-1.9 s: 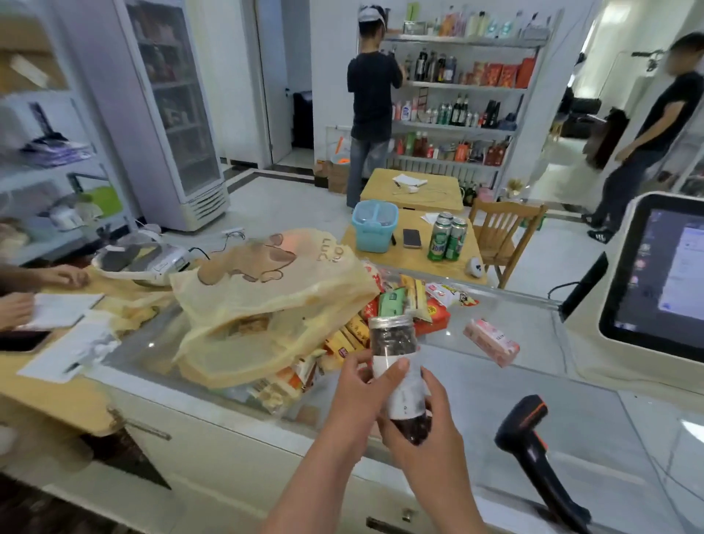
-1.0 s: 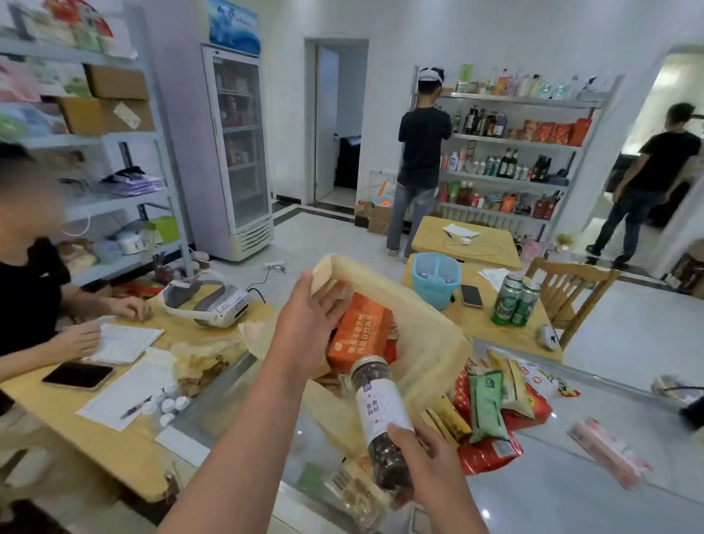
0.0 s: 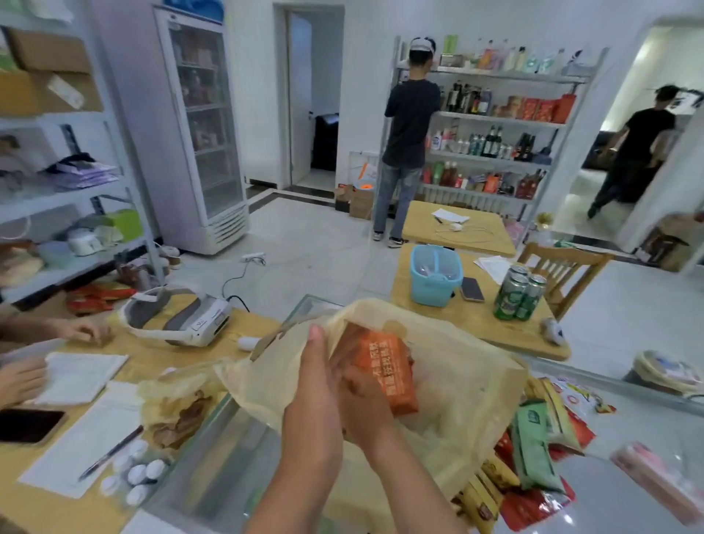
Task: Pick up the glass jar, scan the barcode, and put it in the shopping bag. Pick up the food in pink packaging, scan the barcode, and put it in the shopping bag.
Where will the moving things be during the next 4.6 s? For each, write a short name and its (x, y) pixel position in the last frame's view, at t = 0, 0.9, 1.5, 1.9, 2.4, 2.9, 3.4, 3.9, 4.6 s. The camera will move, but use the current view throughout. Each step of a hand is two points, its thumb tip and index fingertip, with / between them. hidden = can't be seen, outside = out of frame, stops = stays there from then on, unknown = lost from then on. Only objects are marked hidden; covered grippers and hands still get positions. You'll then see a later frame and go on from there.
pink food pack: (660, 481) (660, 481) (656, 475) outside outside outside outside outside outside
yellow plastic shopping bag: (380, 402) (374, 432) (374, 438) (375, 428) stops
left hand: (319, 319)/(346, 325) (474, 362)/(501, 354) (573, 409)/(602, 408) (661, 467)/(653, 472) outside outside outside outside outside
right hand: (338, 383)/(326, 392) (662, 474)/(646, 452) (665, 503)/(676, 500) outside outside outside outside outside outside

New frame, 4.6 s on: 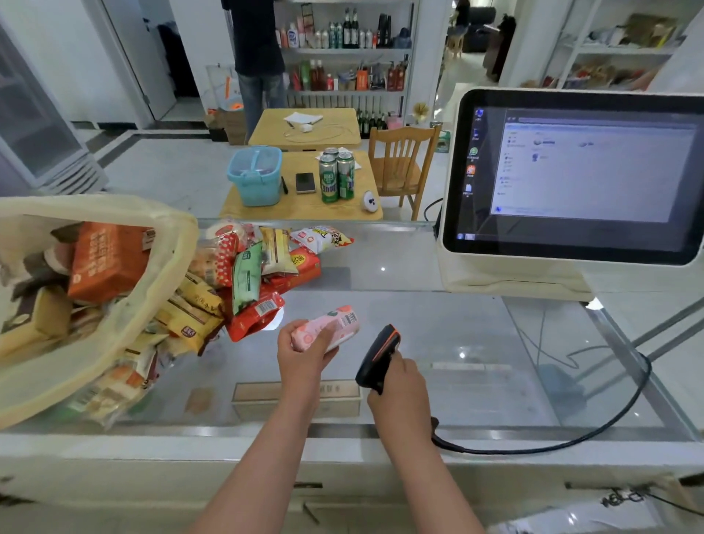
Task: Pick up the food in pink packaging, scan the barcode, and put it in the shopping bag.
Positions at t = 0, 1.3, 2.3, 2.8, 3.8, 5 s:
pink food pack: (326, 329) (329, 333) (295, 351) (16, 407) outside hidden
black and orange barcode scanner: (389, 377) (412, 364) (392, 360) (398, 368) stops
yellow plastic shopping bag: (79, 292) (79, 292) (79, 292) (79, 292) (78, 278) (54, 263)
left hand: (331, 325)/(310, 319) (328, 330)/(312, 321) (298, 339)/(280, 335) (113, 402)/(20, 363) outside outside
right hand: (380, 386)/(387, 349) (393, 368)/(388, 355) (374, 376)/(391, 354) (90, 372)/(90, 370) outside/(8, 283) unknown

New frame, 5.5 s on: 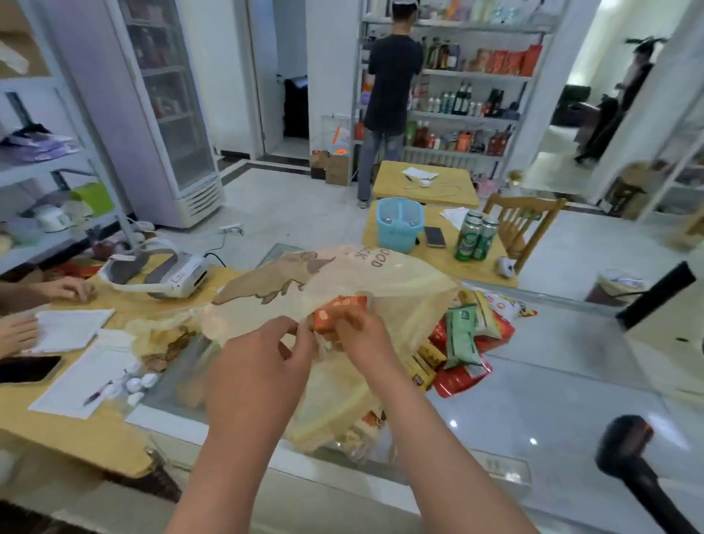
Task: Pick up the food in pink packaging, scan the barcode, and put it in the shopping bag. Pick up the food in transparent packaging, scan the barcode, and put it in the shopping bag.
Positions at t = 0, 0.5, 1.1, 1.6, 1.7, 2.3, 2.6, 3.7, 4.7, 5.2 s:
transparent rice cracker pack: (357, 437) (366, 434) (405, 446) (508, 414) (528, 413) (533, 373) (559, 381) (561, 384) stops
black and orange barcode scanner: (644, 476) (644, 476) (644, 476) (644, 476) (644, 476) (644, 476) (644, 476) (642, 473) outside outside
yellow plastic shopping bag: (324, 330) (330, 337) (354, 338) stops
left hand: (304, 316)/(306, 336) (335, 381)/(338, 410) (400, 422)/(388, 436) (495, 376)/(508, 395) (507, 381)/(522, 403) (545, 373)/(542, 367) (574, 378)/(571, 372) (579, 380)/(570, 376) (604, 427)/(571, 388) (608, 425)/(575, 385)
right hand: (335, 320)/(320, 315) (349, 424)/(386, 388) (434, 440)/(432, 409) (548, 395)/(538, 401) (571, 390)/(563, 396) (585, 426)/(577, 432) (601, 431)/(587, 433) (633, 481)/(638, 460) (682, 478)/(685, 468) (685, 471)/(694, 458)

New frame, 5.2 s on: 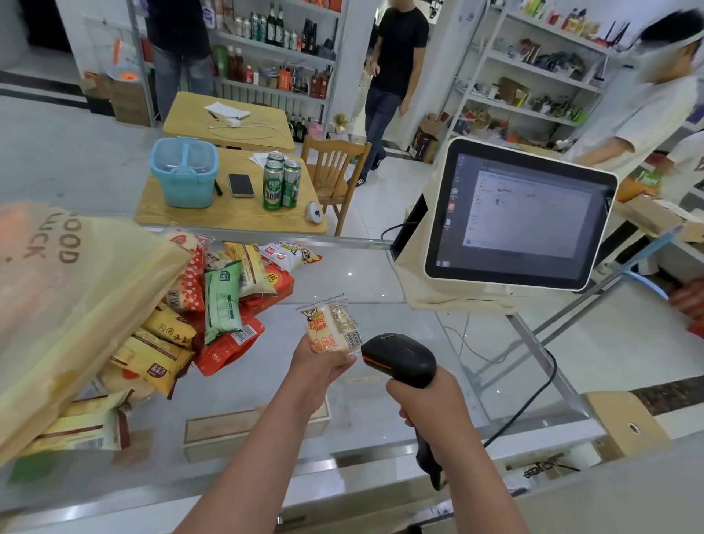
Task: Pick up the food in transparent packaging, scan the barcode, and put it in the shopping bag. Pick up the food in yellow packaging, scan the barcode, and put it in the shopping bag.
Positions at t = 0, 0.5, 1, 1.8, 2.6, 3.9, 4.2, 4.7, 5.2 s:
transparent rice cracker pack: (331, 327) (322, 327) (288, 350) (154, 394) outside hidden hidden hidden hidden
yellow snack packet: (152, 359) (152, 359) (152, 359) (152, 359) (152, 359) (152, 359) (160, 359) (174, 359) (197, 363)
black and orange barcode scanner: (411, 388) (400, 374) (371, 364) (360, 371) stops
yellow plastic shopping bag: (64, 303) (64, 303) (64, 303) (64, 303) outside outside outside outside outside
left hand: (355, 357)/(336, 324) (342, 347)/(325, 325) (309, 366)/(291, 346) (84, 480)/(79, 407) outside outside outside (153, 346)/(163, 344) (193, 360)/(162, 361)
right hand: (391, 386)/(396, 373) (384, 379)/(386, 373) (363, 374)/(362, 366) (126, 394)/(144, 367) outside outside (148, 350)/(129, 336) (163, 383)/(181, 363) (221, 387)/(232, 371)

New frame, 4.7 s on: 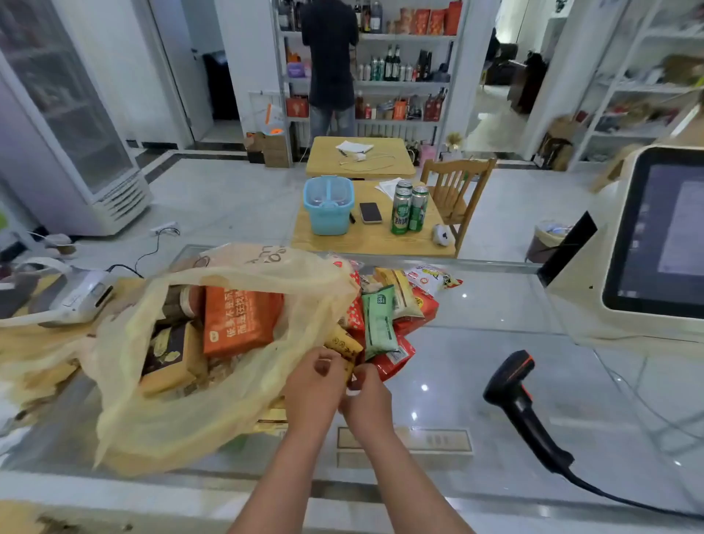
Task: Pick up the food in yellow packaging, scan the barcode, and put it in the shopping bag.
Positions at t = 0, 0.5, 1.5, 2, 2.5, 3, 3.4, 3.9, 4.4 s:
yellow snack packet: (345, 371) (361, 377) (409, 367) (465, 373) (475, 404) (459, 408) (458, 414) (457, 421) (457, 421)
black and orange barcode scanner: (525, 411) (525, 411) (525, 411) (525, 411) (525, 411) (535, 400) (574, 435) (571, 445) (573, 440)
left hand: (334, 358)/(341, 357) (361, 374)/(337, 371) (409, 347)/(409, 332) (483, 349)/(447, 300) (502, 358)/(505, 377) (465, 359)/(474, 379) (469, 375)/(468, 389) (472, 380)/(470, 392) (472, 382)/(470, 394)
right hand: (337, 391)/(349, 375) (383, 403)/(392, 389) (437, 388)/(438, 389) (509, 350)/(500, 355) (530, 362)/(537, 371) (523, 413)/(530, 392) (563, 443)/(561, 437) (563, 461)/(564, 454) (569, 457)/(579, 453)

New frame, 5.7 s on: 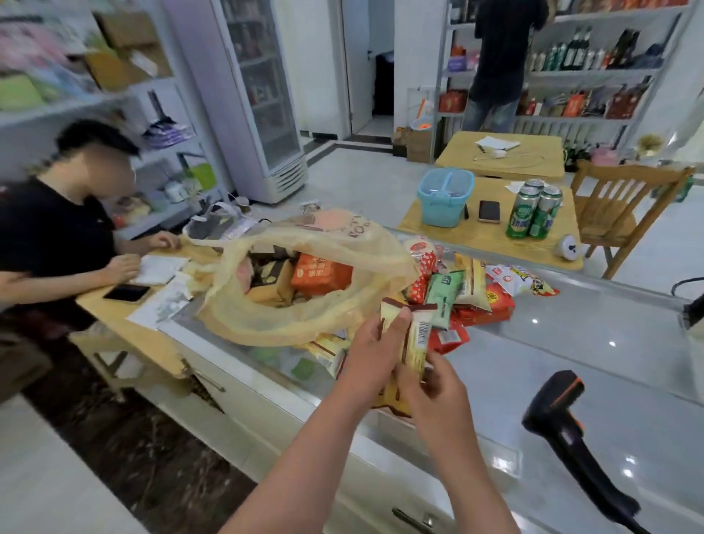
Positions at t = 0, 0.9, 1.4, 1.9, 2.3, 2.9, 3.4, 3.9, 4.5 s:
yellow snack packet: (328, 353) (329, 354) (330, 354) (347, 363) (385, 390) (428, 423) (456, 400) (486, 402) (494, 393)
black and orange barcode scanner: (572, 444) (572, 444) (572, 444) (572, 444) (572, 444) (572, 444) (572, 444) (562, 427) (587, 448)
yellow plastic shopping bag: (303, 275) (294, 257) (283, 266) (299, 275) (306, 274) stops
left hand: (411, 308)/(419, 314) (177, 226)/(170, 243) (273, 245)/(276, 261) (316, 301)/(308, 319) (392, 366)/(384, 383) (468, 384)/(451, 411) (474, 349)/(485, 377) (498, 345)/(501, 374) (516, 352)/(504, 370)
right hand: (394, 362)/(400, 344) (232, 240)/(222, 235) (330, 343)/(316, 343) (360, 365)/(367, 354) (419, 410)/(422, 405) (473, 389)/(469, 384) (489, 356)/(499, 348) (528, 405)/(519, 392) (573, 445)/(590, 444)

